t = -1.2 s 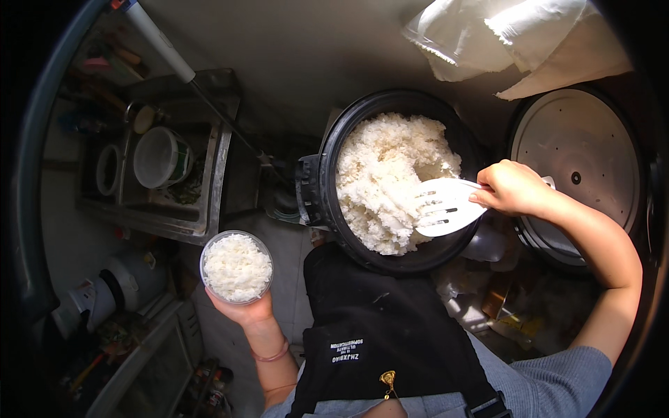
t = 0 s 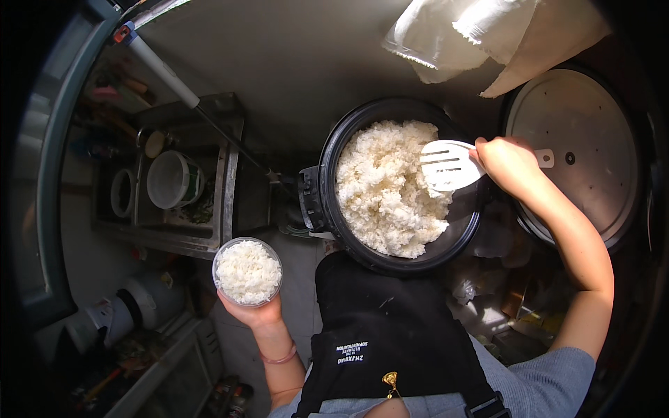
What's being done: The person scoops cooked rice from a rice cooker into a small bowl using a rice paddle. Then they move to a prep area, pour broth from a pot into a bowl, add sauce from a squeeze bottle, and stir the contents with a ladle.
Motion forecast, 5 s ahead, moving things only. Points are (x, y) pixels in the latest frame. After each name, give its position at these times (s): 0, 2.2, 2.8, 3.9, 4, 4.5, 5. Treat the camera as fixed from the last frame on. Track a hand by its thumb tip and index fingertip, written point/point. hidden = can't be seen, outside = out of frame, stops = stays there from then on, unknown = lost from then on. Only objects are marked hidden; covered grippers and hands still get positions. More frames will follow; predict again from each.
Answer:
small clear bowl of rice: (248, 272) (230, 254) (268, 292) (354, 386) (332, 411) outside outside
steel rice cooker lid: (571, 158) (429, 172) (404, 167) (404, 167) (404, 167) hidden hidden
clear plastic bowl lid: hidden hidden (477, 172) (358, 388) (331, 412) outside outside
left hand: (218, 280)/(227, 253) (199, 258)/(213, 230) (242, 291)/(256, 265) (322, 388)/(323, 366) (310, 413)/(305, 396) outside outside
right hand: (472, 154)/(488, 155) (435, 274)/(444, 276) (468, 182)/(486, 157) (368, 400)/(349, 404) outside outside outside

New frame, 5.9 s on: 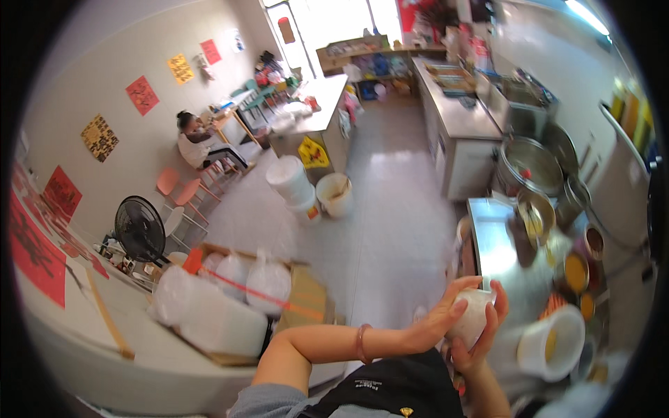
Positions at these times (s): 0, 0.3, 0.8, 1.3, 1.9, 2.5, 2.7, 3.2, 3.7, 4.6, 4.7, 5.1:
small clear bowl of rice: (469, 316) (422, 197) (337, 145) (304, 122) hidden hidden hidden hidden hidden hidden hidden hidden
clear plastic bowl lid: (487, 308) (431, 192) (338, 143) (305, 121) hidden hidden hidden hidden hidden hidden hidden hidden
white plastic tub with green label: (551, 343) (551, 343) (551, 343) (551, 343) (551, 343) (561, 343) (552, 314) (546, 279) stops
left hand: (465, 306)/(476, 282) (427, 203)/(421, 200) (334, 146)/(335, 148) (319, 130)/(321, 133) (391, 189)/(390, 193) (428, 178)/(429, 180) (447, 175)/(446, 177) (453, 178)/(453, 180) (436, 189)/(435, 191) (418, 182)/(417, 185) (423, 182)/(422, 185) (436, 180)/(435, 182)
right hand: (458, 340)/(493, 300) (420, 211)/(428, 171) (427, 189)/(431, 180) (421, 222)/(426, 225) (520, 207)/(521, 211) (546, 329)/(554, 338) (539, 296)/(542, 304) (518, 308)/(523, 329) (528, 307)/(525, 313) unknown

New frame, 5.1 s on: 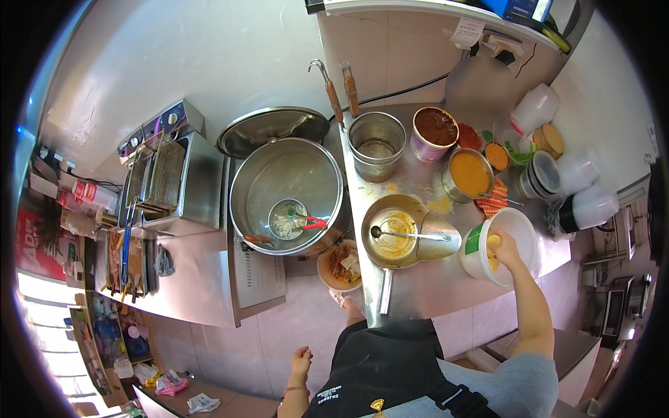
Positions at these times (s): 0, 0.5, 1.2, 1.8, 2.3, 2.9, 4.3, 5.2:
handful of yellow potato slices: (493, 242) (373, 251) (299, 225) (426, 195) hidden hidden hidden hidden
steel saucepan with wide spout: (402, 232) (402, 232) (402, 232) (402, 232) (401, 231) (284, 296) (255, 282) (288, 274)
small steel ladle: (410, 234) (410, 234) (410, 234) (410, 234) (410, 234) (325, 203) (294, 202) (345, 216)
left hand: (309, 350)/(308, 347) (347, 277)/(326, 247) (289, 234)/(284, 228) (338, 297)/(339, 292) (399, 292)/(397, 294) (307, 351)/(310, 356) (279, 329)/(282, 335) (310, 326)/(300, 327)
right hand: (492, 244)/(493, 235) (374, 244)/(372, 233) (296, 208)/(296, 215) (425, 191)/(426, 180) (468, 234)/(468, 224) (353, 217)/(348, 212) (319, 203)/(314, 202) (377, 227)/(370, 223)

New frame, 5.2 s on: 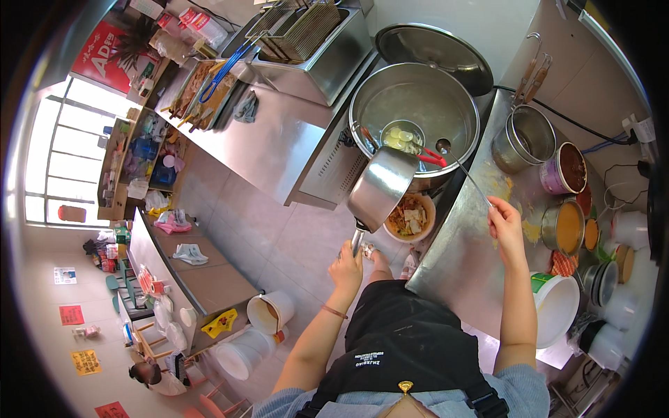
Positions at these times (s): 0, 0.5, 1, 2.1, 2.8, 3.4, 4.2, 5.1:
steel saucepan with wide spout: (383, 188) (314, 160) (314, 142) (383, 196) (388, 209) (242, 346) (296, 345) (264, 335)
small steel ladle: (467, 176) (416, 116) (409, 127) hidden (448, 238) (281, 334) (295, 334) (273, 324)
long sauce-coated ladle: hidden hidden hidden hidden hidden (232, 327) (258, 307) (242, 323)
left hand: (360, 248)/(350, 243) (325, 238)/(324, 240) (327, 226)/(328, 230) (350, 254)/(341, 246) (357, 254)/(348, 244) (299, 357)/(301, 355) (312, 363)/(314, 362) (293, 350)/(296, 350)
right hand: (490, 207)/(485, 199) (431, 127)/(431, 122) (438, 136)/(432, 134) (481, 257)/(482, 246) (458, 262)/(458, 252) (281, 321)/(281, 317) (272, 292)/(272, 286) (256, 304)/(260, 303)

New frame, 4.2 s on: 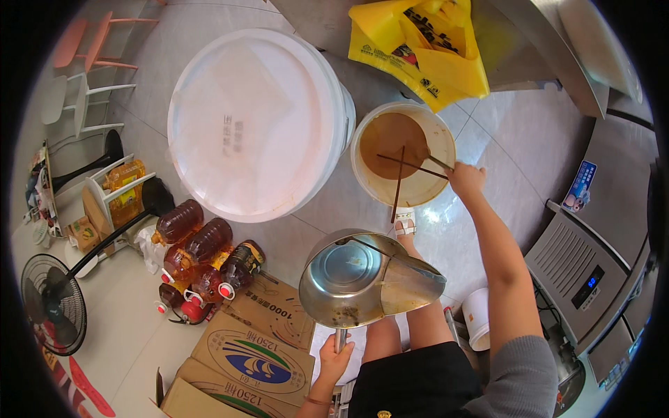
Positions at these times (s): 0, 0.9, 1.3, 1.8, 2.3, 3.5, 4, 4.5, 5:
steel saucepan with wide spout: (362, 278) (375, 205) (406, 186) (379, 204) (365, 210) (420, 264) (525, 405) outside outside
small steel ladle: (374, 249) (390, 193) (425, 177) (397, 191) (379, 194) (445, 248) (531, 403) outside outside
long sauce-coated ladle: (437, 162) (442, 175) (469, 206) (449, 154) (420, 152) (581, 345) hidden hidden hidden
left hand: (352, 344)/(348, 336) (352, 281)/(349, 277) (376, 264)/(374, 261) (359, 280)/(356, 277) (355, 284)/(353, 281) (380, 341)/(376, 335) outside outside outside
right hand: (449, 172)/(457, 170) (481, 217)/(479, 221) (501, 256)/(506, 254) (475, 189)/(477, 190) (442, 169)/(443, 172) (598, 379)/(599, 358) unknown

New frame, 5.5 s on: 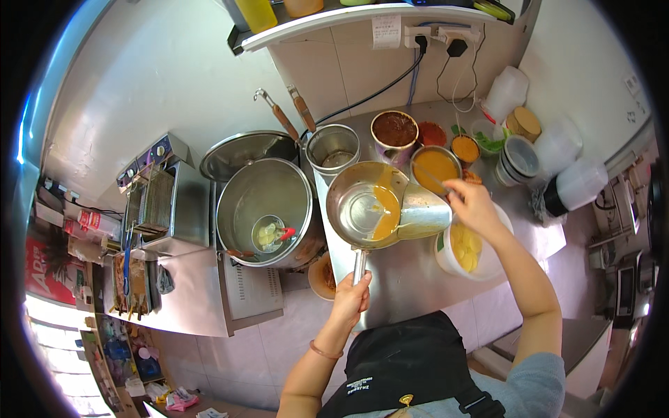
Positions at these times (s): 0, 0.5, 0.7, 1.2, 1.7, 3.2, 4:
steel saucepan with wide spout: (378, 205) (388, 193) (391, 189) (397, 170) (395, 179) (391, 190) (378, 250)
small steel ladle: (434, 179) (409, 141) (409, 142) (420, 161) (435, 135) (453, 133) (426, 186)
left hand: (369, 274)/(368, 278) (388, 255)/(388, 260) (389, 249)/(390, 253) (393, 228)/(395, 231) (389, 237)/(390, 240) (385, 253)/(386, 253) (310, 212)/(301, 193)
right hand: (452, 196)/(445, 187) (423, 141)/(418, 140) (427, 142)/(423, 144) (459, 173)/(450, 166) (467, 157)/(462, 149) (474, 153)/(469, 148) (457, 208)/(451, 200)

